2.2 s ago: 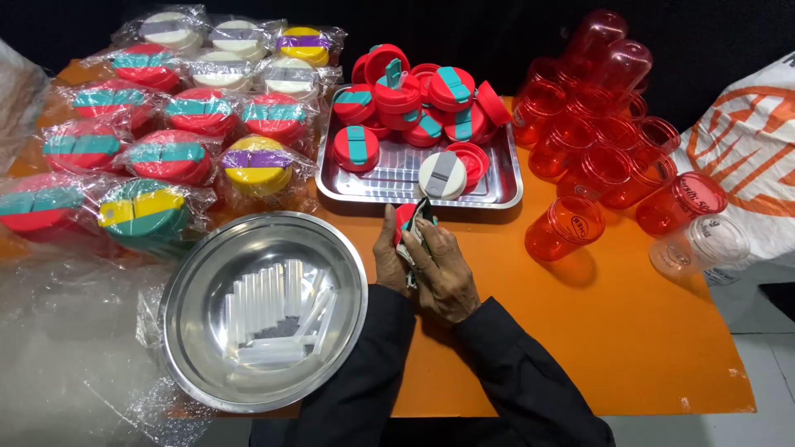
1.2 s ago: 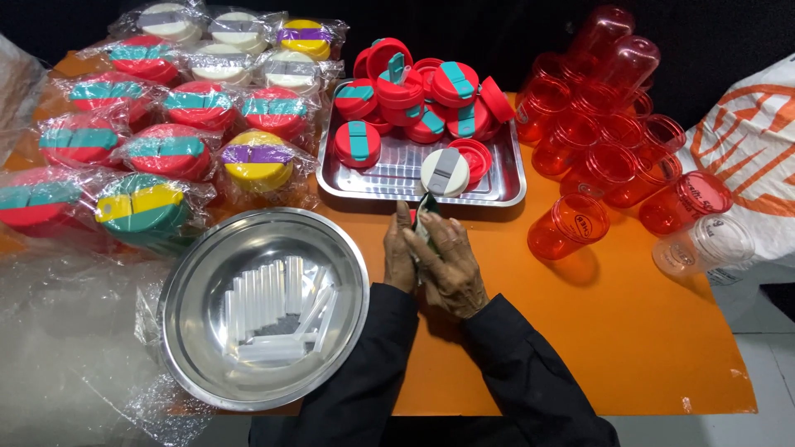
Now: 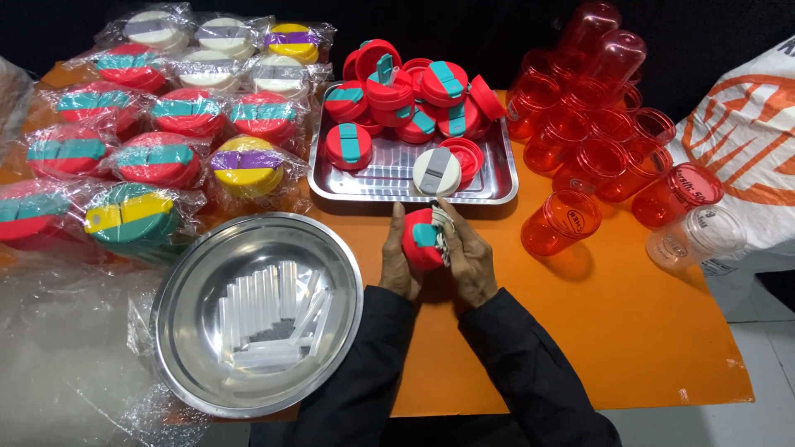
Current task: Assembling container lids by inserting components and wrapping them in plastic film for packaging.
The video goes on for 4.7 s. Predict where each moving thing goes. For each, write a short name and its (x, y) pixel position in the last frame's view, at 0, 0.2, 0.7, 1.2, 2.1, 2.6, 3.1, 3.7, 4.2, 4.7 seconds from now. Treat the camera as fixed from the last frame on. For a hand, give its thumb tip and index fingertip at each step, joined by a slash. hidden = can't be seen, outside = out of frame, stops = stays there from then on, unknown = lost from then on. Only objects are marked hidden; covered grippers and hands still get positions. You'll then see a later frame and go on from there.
red lid with teal flap: (422, 238) (405, 227) (427, 247) (408, 219) (412, 221) (437, 250) (425, 233) (428, 236) (437, 245) (441, 251)
green and white patterned cloth: (443, 231) (425, 250) (444, 225) (420, 241) (412, 246) (450, 240) (440, 256) (468, 267) (475, 291) (462, 289)
left hand: (395, 204)/(429, 213) (374, 202)/(405, 213) (415, 208)/(443, 226) (387, 200)/(414, 209) (390, 216)/(428, 223) (433, 224)/(436, 226) (430, 219)/(413, 208) (455, 236)/(420, 212) (469, 251)/(429, 220) (473, 264)/(433, 226)
right hand: (449, 228)/(439, 202) (429, 250)/(426, 220) (454, 221)/(437, 203) (409, 263)/(399, 237) (411, 263)/(400, 236) (457, 230)/(438, 218) (440, 249)/(428, 225) (459, 253)/(457, 252) (474, 279)/(491, 281) (470, 285)/(471, 272)

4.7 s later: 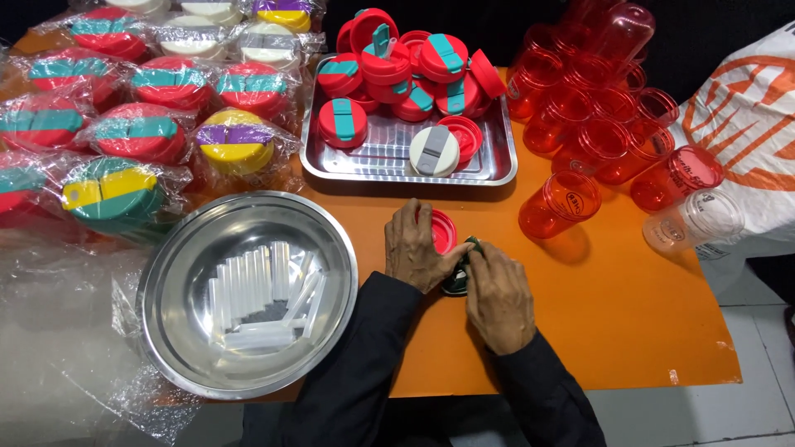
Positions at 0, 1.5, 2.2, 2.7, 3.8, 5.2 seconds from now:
red lid with teal flap: (439, 232) (426, 244) (426, 244) (426, 244) (425, 233) (423, 229)
green and white patterned cloth: (461, 271) (506, 259) stops
left hand: (471, 245)/(430, 207) (286, 313)/(274, 278) (307, 338)/(292, 305) (311, 292)/(291, 251) (449, 250)/(422, 210) (427, 235)/(428, 229)
right hand: (468, 267)/(469, 254) (325, 275)/(316, 282) (303, 281)/(314, 289) (323, 258)/(314, 254) (431, 214)/(431, 200) (424, 223)/(421, 210)

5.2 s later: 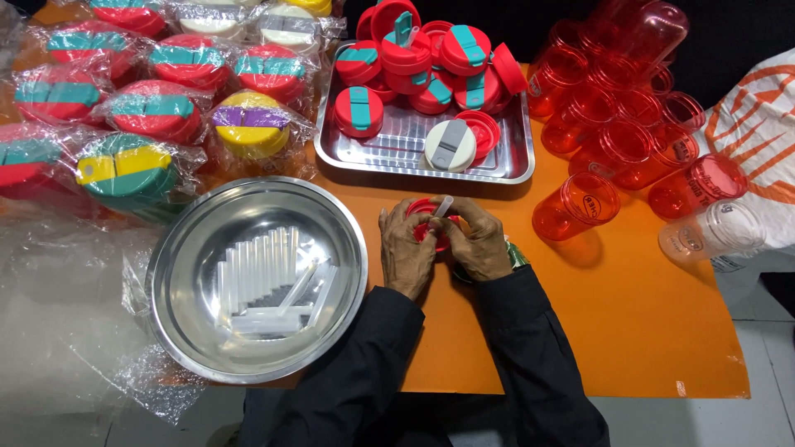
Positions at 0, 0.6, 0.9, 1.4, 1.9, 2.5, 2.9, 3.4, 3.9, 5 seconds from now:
red lid with teal flap: (430, 223) (429, 220) (429, 221) (429, 220) (428, 219) (428, 220) (432, 222) (432, 226) (435, 230) (438, 260)
green and white patterned cloth: (512, 257) (512, 257) (512, 257) (512, 257) (512, 257) (512, 257) (512, 257) (512, 257) (482, 259) (510, 244)
clear plastic straw: (441, 210) (440, 212) (441, 212) (442, 212) (442, 212) (442, 214) (442, 213) (438, 218) (439, 221) (470, 238)
left hand: (433, 230)/(435, 223) (431, 229)/(436, 225) (435, 228)/(435, 222) (434, 231)/(433, 222) (432, 229)/(431, 224) (431, 230)/(433, 224) (436, 229)/(435, 221) (452, 237)/(419, 205) (458, 257)/(415, 203) (456, 272)/(414, 222)
right hand: (432, 217)/(430, 204) (434, 217)/(438, 215) (430, 219)/(433, 206) (431, 219)/(430, 212) (432, 217)/(432, 211) (430, 217)/(435, 217) (429, 219)/(434, 203) (465, 231)/(465, 201) (466, 278)/(495, 251) (516, 250)/(513, 241)

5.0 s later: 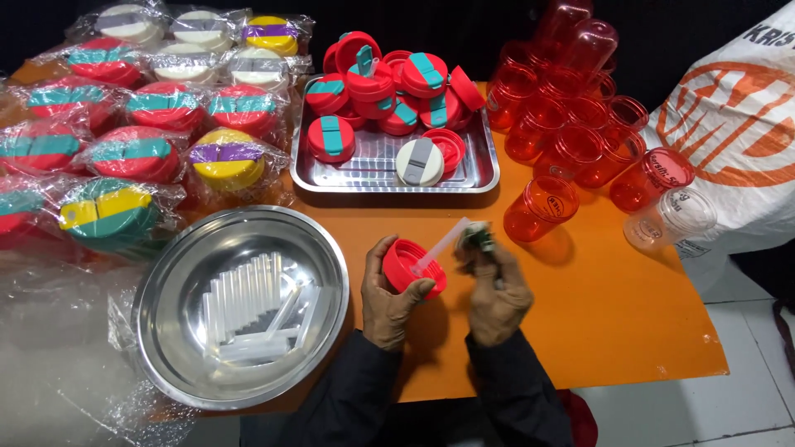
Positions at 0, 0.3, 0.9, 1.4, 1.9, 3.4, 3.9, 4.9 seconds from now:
red lid with teal flap: (414, 268) (404, 269) (402, 269) (400, 268) (399, 259) (414, 259) stops
green and white patterned cloth: (476, 245) (423, 254) (426, 246) (455, 225) (420, 249) (484, 222) (425, 238) (467, 225)
clear plastic straw: (442, 245) (445, 233) (449, 239) (427, 254) (443, 233) (443, 236) (453, 231) (439, 238)
left hand: (431, 278)/(389, 235) (424, 277)/(390, 239) (443, 293)/(376, 231) (426, 285)/(374, 236) (392, 258)/(381, 230) (403, 253)/(395, 237) (434, 273)/(389, 233) (387, 251)/(393, 234)
right hand: (484, 250)/(480, 242) (435, 270)/(420, 261) (435, 275)/(419, 254) (467, 245)/(457, 228) (434, 264)/(416, 258) (491, 243)/(492, 229) (441, 257)/(426, 253) (474, 231)/(468, 228)

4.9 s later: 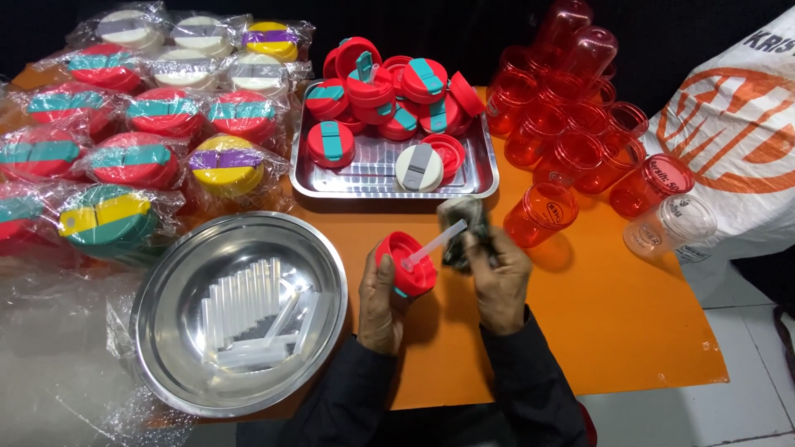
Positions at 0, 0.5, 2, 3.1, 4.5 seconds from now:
red lid with teal flap: (406, 264) (415, 281) (401, 260) (391, 186) (419, 203)
green and white patterned cloth: (463, 232) (437, 257) (494, 284) (469, 290) (469, 290)
clear plastic straw: (436, 243) (439, 264) (431, 248) hidden hidden
translucent red cup with logo: (540, 215) (540, 215) (540, 215) (422, 233) (417, 232)
left hand: (384, 257)/(390, 239) (383, 246)/(431, 266) (382, 243)/(395, 247) (432, 209)/(360, 141) (453, 236)/(392, 175)
right hand: (471, 237)/(465, 234) (440, 252)/(433, 246) (506, 270)/(503, 274) (396, 241)/(436, 171) (447, 220)/(458, 172)

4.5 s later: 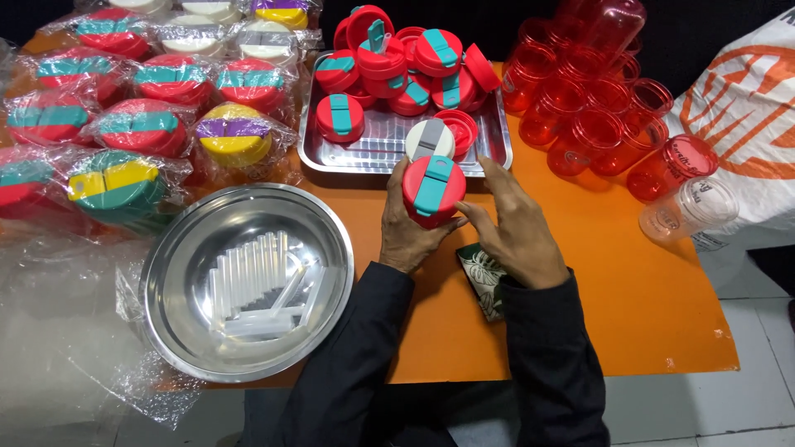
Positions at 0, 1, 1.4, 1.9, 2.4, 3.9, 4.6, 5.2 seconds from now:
left hand: (468, 221)/(406, 156) (458, 215)/(410, 172) stops
right hand: (462, 204)/(476, 154) (422, 220)/(412, 166) (403, 204)/(432, 160) (435, 226)/(414, 170) (433, 211)/(417, 152) (450, 220)/(419, 162) (405, 192)/(461, 182) (422, 222)/(437, 162)

